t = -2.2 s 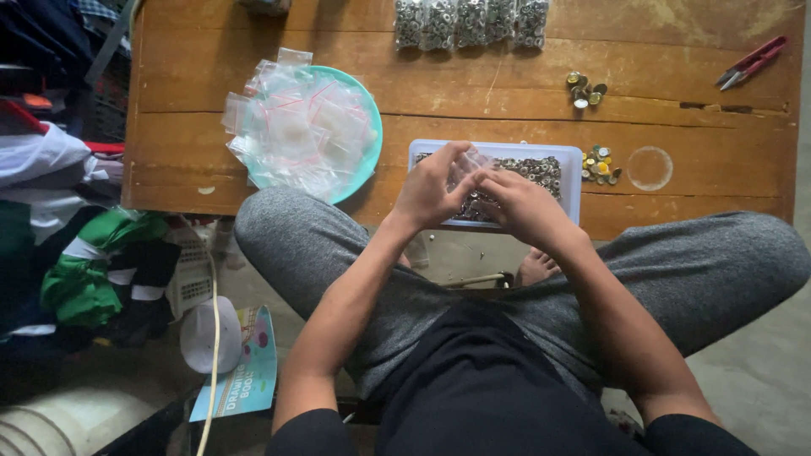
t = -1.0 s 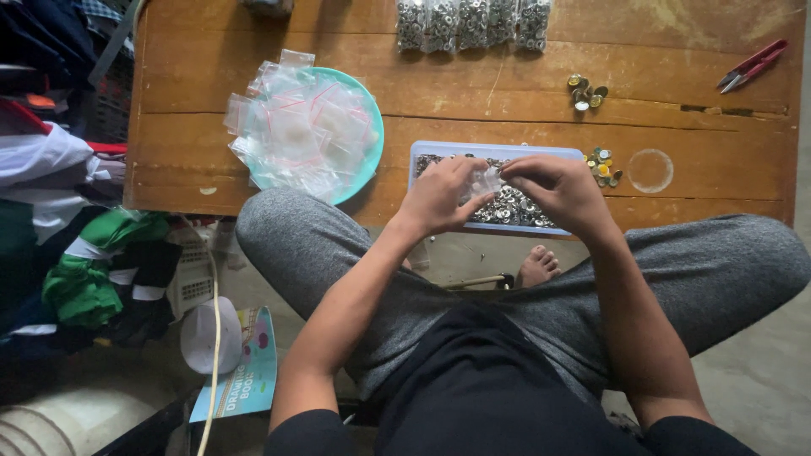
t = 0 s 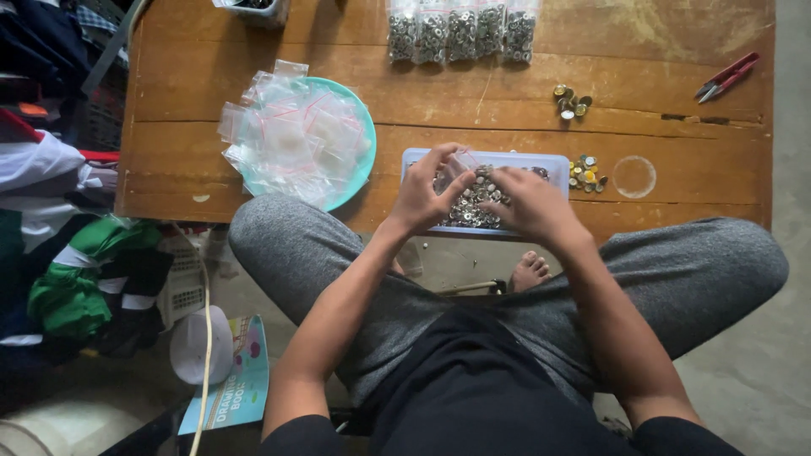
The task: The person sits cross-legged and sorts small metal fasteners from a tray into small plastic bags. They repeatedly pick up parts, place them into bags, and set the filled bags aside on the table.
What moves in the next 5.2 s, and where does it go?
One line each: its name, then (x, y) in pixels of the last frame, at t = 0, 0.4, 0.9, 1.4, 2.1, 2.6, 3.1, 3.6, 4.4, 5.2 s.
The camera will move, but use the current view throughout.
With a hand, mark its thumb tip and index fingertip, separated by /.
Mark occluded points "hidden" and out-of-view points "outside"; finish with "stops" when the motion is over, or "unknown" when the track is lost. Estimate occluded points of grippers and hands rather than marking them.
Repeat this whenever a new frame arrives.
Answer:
small clear plastic zip bag: (454, 168) (466, 175) (468, 180) (472, 185) (474, 189) (470, 183) (443, 159) (456, 174) (458, 179) (464, 173)
left hand: (478, 178)/(466, 149) (479, 189)/(469, 155) (482, 195)/(474, 160) (483, 202)/(479, 168) (485, 204)/(484, 171) (485, 195)/(479, 167) (469, 171)/(451, 137) (478, 183)/(462, 155) (478, 184)/(466, 163) (482, 182)/(476, 159)
right hand: (484, 210)/(485, 174) (494, 211)/(483, 204) (508, 189)/(491, 179) (499, 184)/(488, 170) (504, 183)/(495, 168) (507, 174)/(518, 170) (483, 194)/(494, 170) (499, 196)/(481, 183) (508, 183)/(504, 182) (512, 156)/(493, 127)

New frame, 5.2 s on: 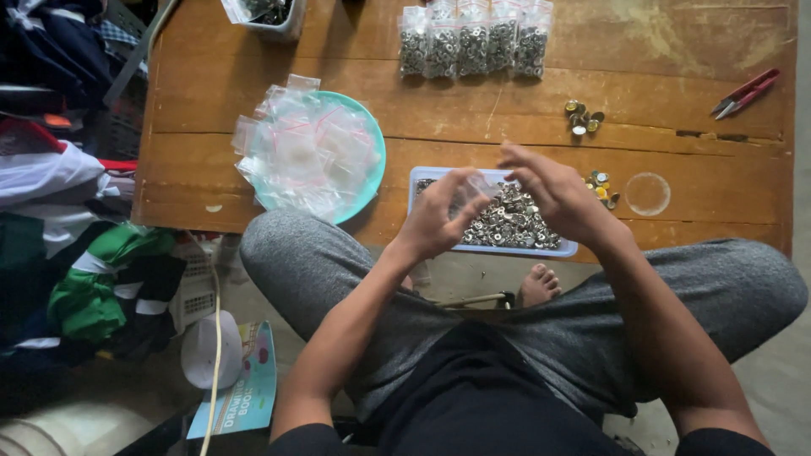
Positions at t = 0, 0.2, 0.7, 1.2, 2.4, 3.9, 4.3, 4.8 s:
small clear plastic zip bag: (471, 191) (439, 170) (454, 173) (463, 180) (487, 202) (459, 191) (464, 198) (470, 203)
left hand: (490, 201)/(485, 177) (456, 165)/(444, 150) (471, 174)/(458, 155) (483, 185)/(468, 164) (498, 212)/(493, 186) (480, 200)/(462, 172) (487, 209)/(472, 187) (484, 209)/(477, 195)
right hand: (520, 175)/(502, 146) (475, 209)/(462, 194) (481, 217)/(471, 215) (513, 201)/(499, 190) (517, 199)/(501, 185) (479, 228)/(482, 229) (498, 212)/(488, 209) (506, 206)/(494, 202)

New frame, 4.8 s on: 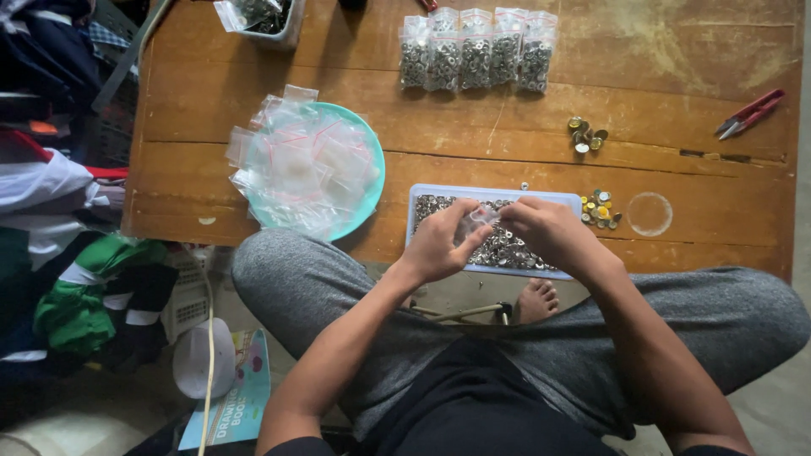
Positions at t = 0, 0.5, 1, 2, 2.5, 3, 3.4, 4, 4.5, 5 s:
small clear plastic zip bag: (475, 223) (483, 229) (482, 240) (481, 227) (458, 210) (468, 218) (473, 222) (479, 228) stops
left hand: (490, 230)/(483, 215) (496, 237)/(489, 217) (495, 250)/(492, 223) (495, 238)/(493, 221) (479, 212)/(467, 197) (483, 223)/(478, 200) (486, 227)/(482, 203) (489, 237)/(489, 214) (490, 240)/(490, 216) (493, 244)/(491, 219)
right hand: (511, 224)/(499, 219) (514, 224)/(502, 216) (509, 241)/(490, 231) (522, 221)/(509, 220) (470, 252)/(461, 231) (506, 241)/(494, 238) (518, 231)/(501, 230) (510, 231)/(497, 226) (509, 229)/(495, 219) (512, 230)/(494, 221)

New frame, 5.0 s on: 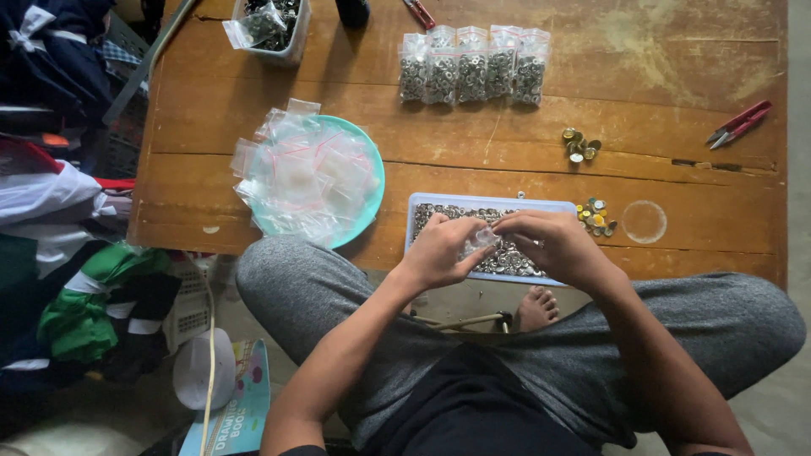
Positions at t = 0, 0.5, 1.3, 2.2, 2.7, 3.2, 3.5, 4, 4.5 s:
small clear plastic zip bag: (480, 242) (478, 242) (467, 228) (478, 242) (479, 244) (479, 246) (479, 246) (482, 246) (477, 239)
left hand: (491, 253)/(489, 229) (491, 254)/(491, 228) (488, 238)/(476, 215) (492, 255)/(488, 228) (495, 260)/(490, 231) (496, 263)/(491, 232) (498, 265)/(492, 235) (497, 267)/(494, 236) (494, 252)/(490, 231)
right hand: (509, 239)/(491, 229) (506, 238)/(488, 230) (493, 263)/(492, 263) (501, 244)/(492, 237) (503, 246)/(489, 230) (500, 243)/(487, 232) (498, 247)/(486, 229) (495, 245)/(497, 236) (508, 225)/(516, 221)

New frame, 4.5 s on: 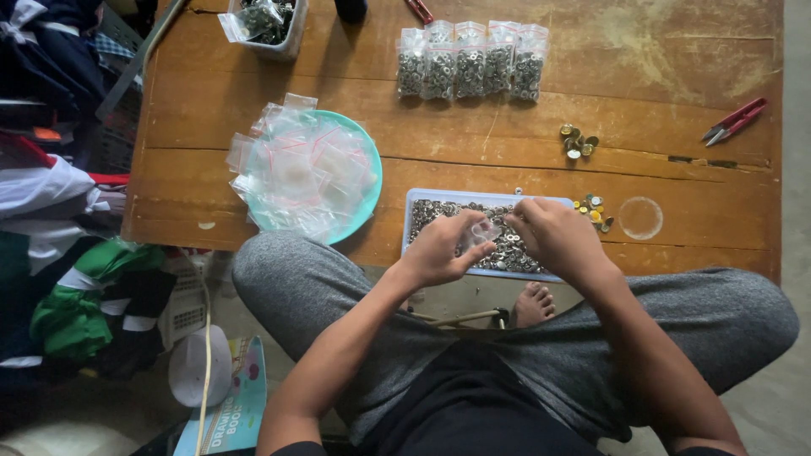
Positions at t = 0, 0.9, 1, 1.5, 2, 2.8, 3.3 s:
right hand: (508, 221)/(516, 217) (507, 235)/(502, 227) (504, 232)/(497, 222) (504, 234)/(484, 221) (504, 234)/(487, 224) (491, 255)/(484, 243) (501, 236)/(489, 235)

